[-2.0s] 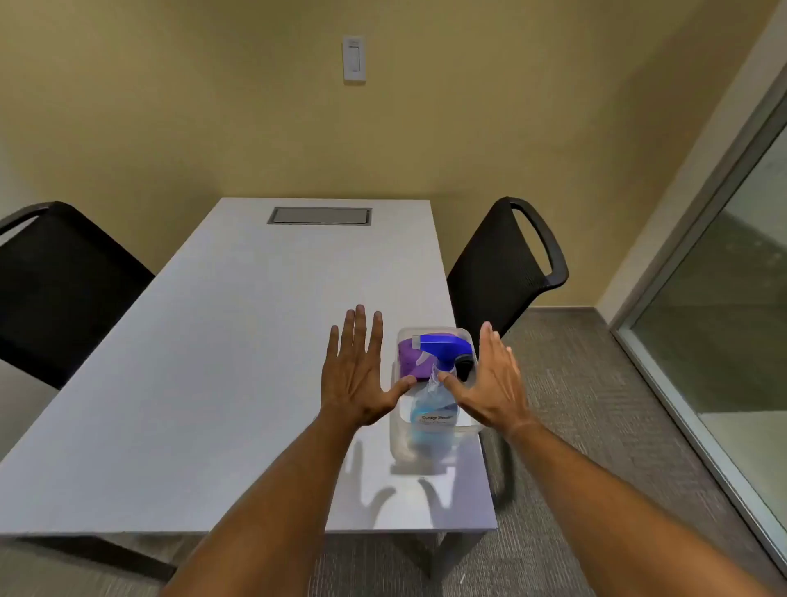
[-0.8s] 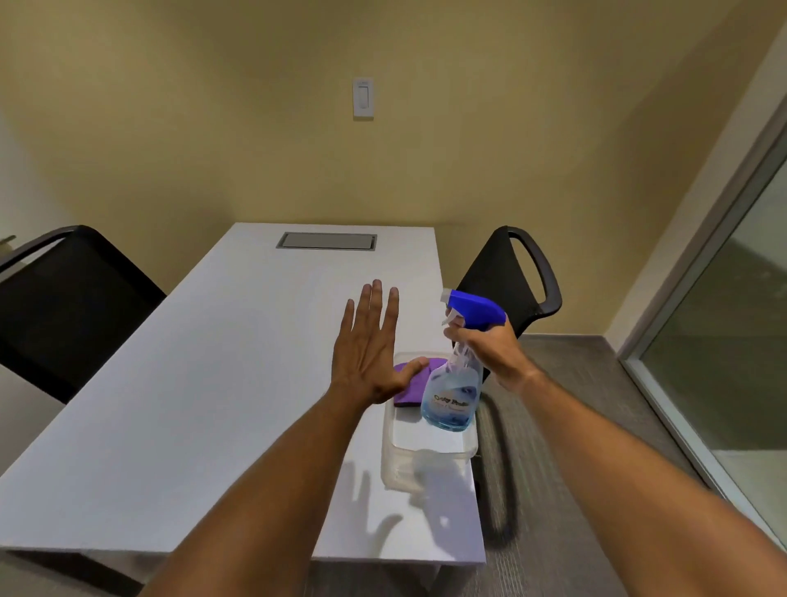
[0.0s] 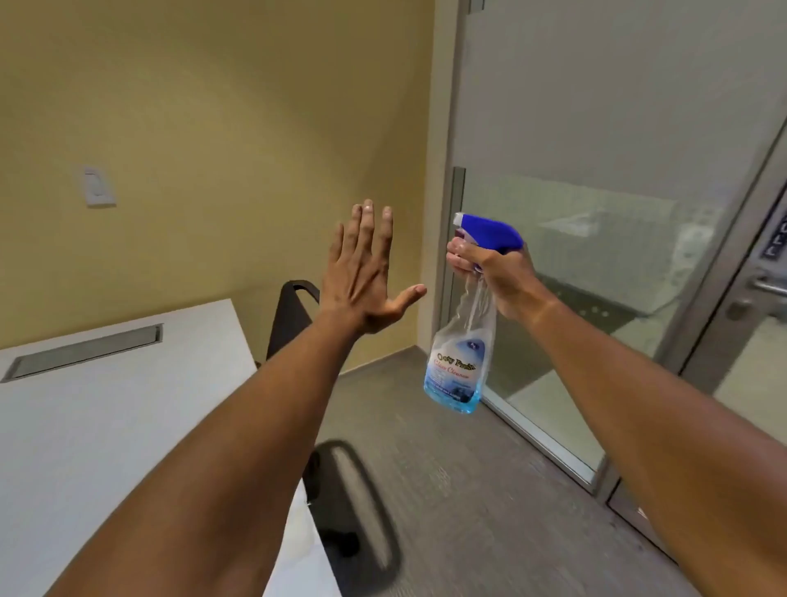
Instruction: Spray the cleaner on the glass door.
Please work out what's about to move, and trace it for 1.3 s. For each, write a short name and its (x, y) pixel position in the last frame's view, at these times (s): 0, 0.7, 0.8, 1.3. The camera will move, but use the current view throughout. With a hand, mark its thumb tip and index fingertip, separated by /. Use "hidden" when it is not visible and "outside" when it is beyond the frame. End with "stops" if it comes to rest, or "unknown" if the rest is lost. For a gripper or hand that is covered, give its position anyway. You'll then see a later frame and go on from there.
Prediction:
clear spray bottle with blue trigger head: (467, 327) outside outside outside
left hand: (424, 282)/(382, 209) outside/(761, 140) outside outside
right hand: (451, 248)/(454, 245) outside outside outside

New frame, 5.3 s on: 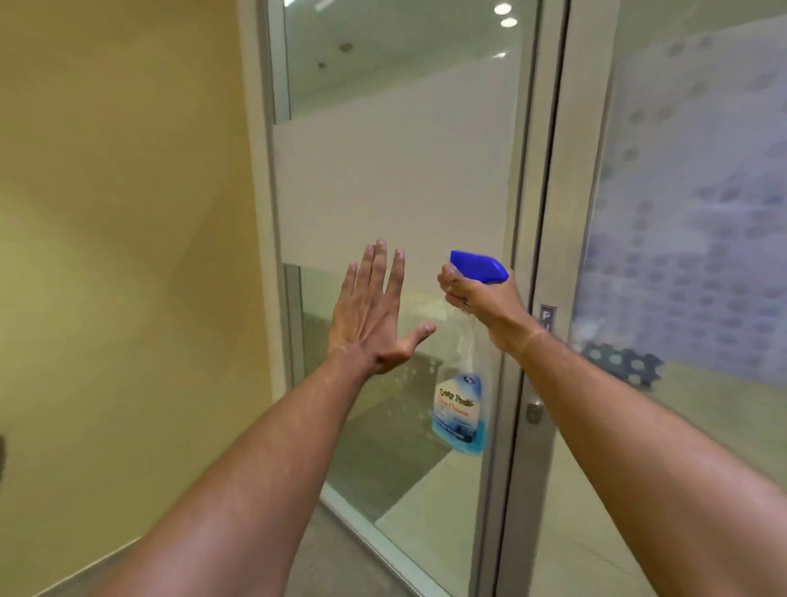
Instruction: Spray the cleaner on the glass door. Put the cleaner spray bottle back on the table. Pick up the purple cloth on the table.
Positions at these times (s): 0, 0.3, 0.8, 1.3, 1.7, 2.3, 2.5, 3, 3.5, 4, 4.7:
clear spray bottle with blue trigger head: (466, 364) (298, 405) outside outside outside hidden hidden hidden outside stops
left hand: (425, 322)/(387, 249) (249, 361)/(193, 277) outside unknown
right hand: (434, 272)/(445, 274) (261, 300)/(274, 309) outside outside outside unknown

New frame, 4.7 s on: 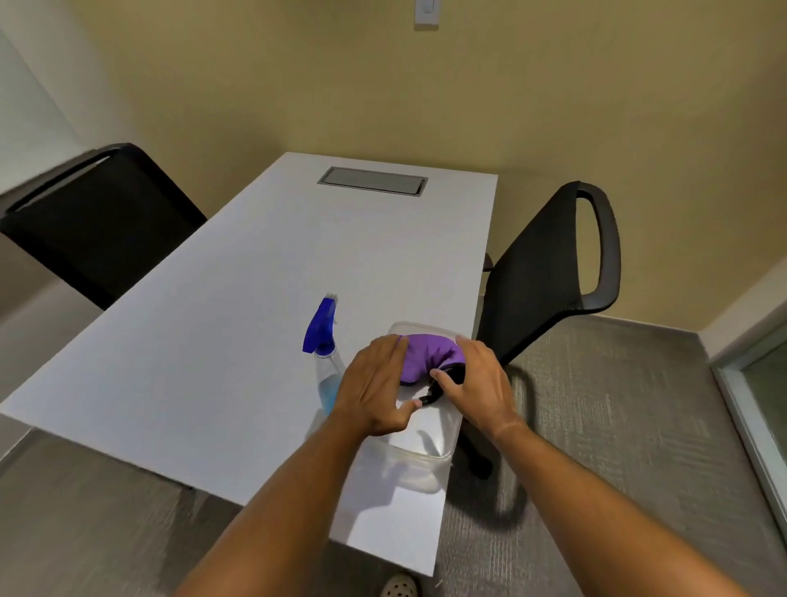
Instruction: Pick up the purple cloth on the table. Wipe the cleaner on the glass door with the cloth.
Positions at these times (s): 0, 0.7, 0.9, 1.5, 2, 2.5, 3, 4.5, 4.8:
purple cloth with black trim: (428, 359) (429, 355) (428, 357) (437, 332) (590, 397) outside outside hidden hidden
left hand: (420, 398)/(403, 336) (403, 351)/(405, 340) (400, 347)/(402, 342) (408, 326)/(409, 311) (563, 346)/(561, 325) outside outside unknown
right hand: (432, 370)/(456, 340) (450, 351)/(450, 346) (450, 353)/(449, 346) (465, 329)/(468, 316) (637, 428)/(637, 411) outside outside unknown

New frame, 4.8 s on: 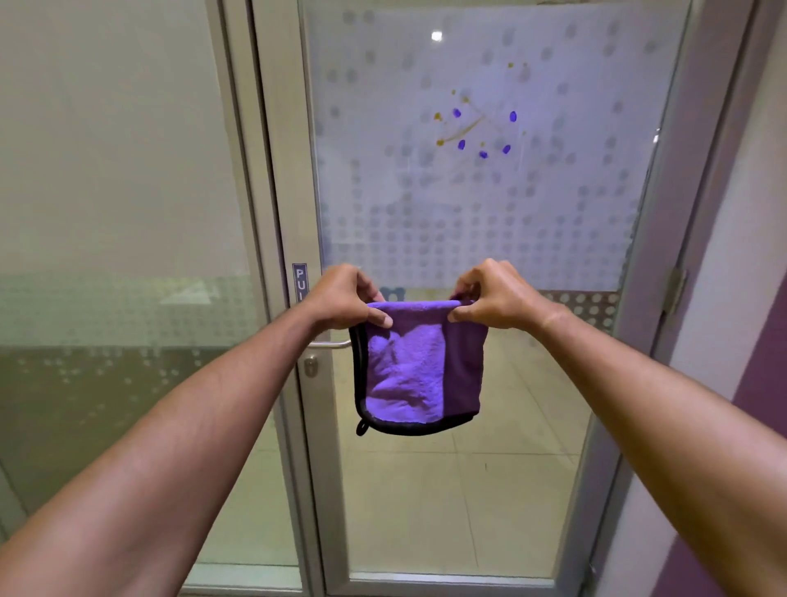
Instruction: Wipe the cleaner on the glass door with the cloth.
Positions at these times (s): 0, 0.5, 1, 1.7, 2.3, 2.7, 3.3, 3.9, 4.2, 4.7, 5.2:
purple cloth with black trim: (419, 367) (414, 273) (443, 167) (445, 130) (447, 128) (454, 93) (480, 102) (504, 97) (529, 134) (512, 120) (500, 146)
left hand: (389, 326)/(379, 314) (391, 231)/(389, 223) (419, 122)/(417, 113) (421, 80)/(406, 48) (384, 97)/(372, 59) (385, 98)/(372, 58) (391, 101)/(375, 59) (399, 106)/(378, 62) stops
right hand: (455, 315)/(454, 306) (451, 229)/(449, 222) (474, 113)/(472, 105) (470, 86)/(464, 79) (408, 119)/(438, 80) (420, 77)/(440, 38) (447, 90)/(464, 51) (468, 81)/(490, 44) (504, 122)/(522, 87) (486, 132)/(488, 89) (471, 153)/(473, 110)

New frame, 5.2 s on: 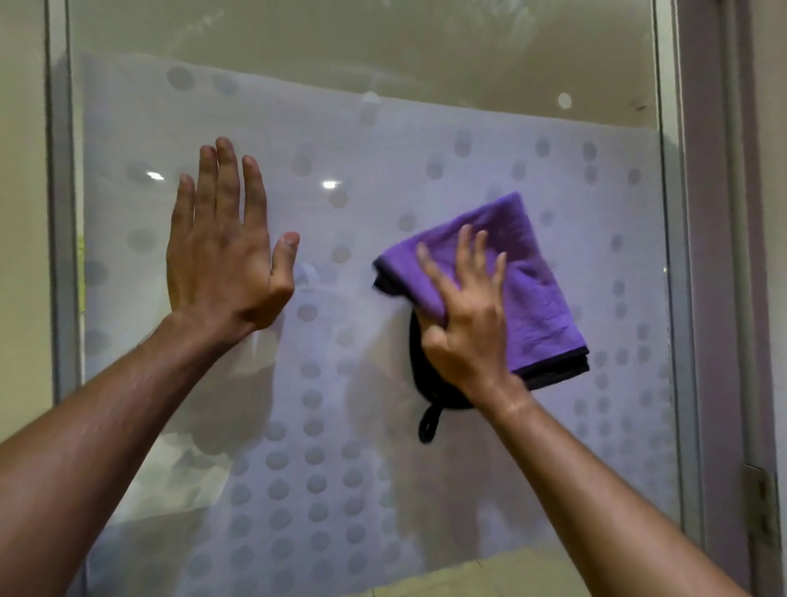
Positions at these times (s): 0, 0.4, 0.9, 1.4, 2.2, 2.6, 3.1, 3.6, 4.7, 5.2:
purple cloth with black trim: (486, 302) (534, 309) (520, 343) (480, 199) (502, 217) (407, 239) (512, 342) (451, 334) (449, 371) (385, 392)
left hand: (289, 231)/(239, 150) (298, 253)/(251, 173) (297, 255)/(251, 172) (297, 255)/(254, 174) (294, 253)/(251, 174) (273, 269)/(237, 188) (267, 283)/(230, 205) (267, 283)/(232, 206) (374, 283)/(374, 222) (353, 284)/(369, 224)
right hand: (431, 313)/(427, 242) (487, 281)/(515, 231) (481, 346)/(479, 280) (428, 189)/(441, 115) (460, 197)/(486, 134) (361, 257)/(340, 195) (472, 343)/(474, 275) (410, 345)/(404, 272) (379, 368)/(415, 290) (450, 330)/(464, 295)

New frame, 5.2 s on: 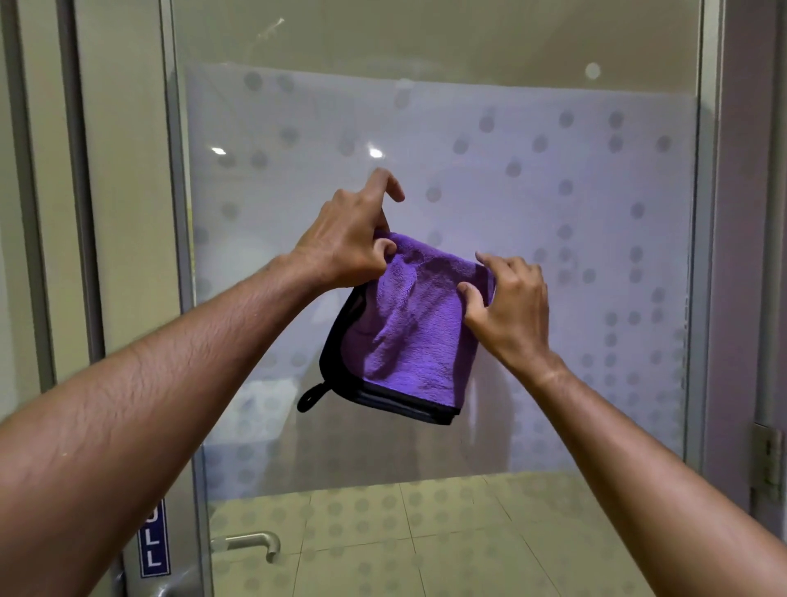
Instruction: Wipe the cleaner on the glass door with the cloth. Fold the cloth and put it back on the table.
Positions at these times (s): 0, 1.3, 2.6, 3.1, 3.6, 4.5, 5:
purple cloth with black trim: (409, 330) (390, 337) outside hidden hidden hidden hidden
left hand: (384, 244)/(398, 196) (313, 285)/(323, 273) outside unknown
right hand: (465, 284)/(480, 256) (449, 274)/(450, 264) (260, 440)/(255, 442) outside unknown

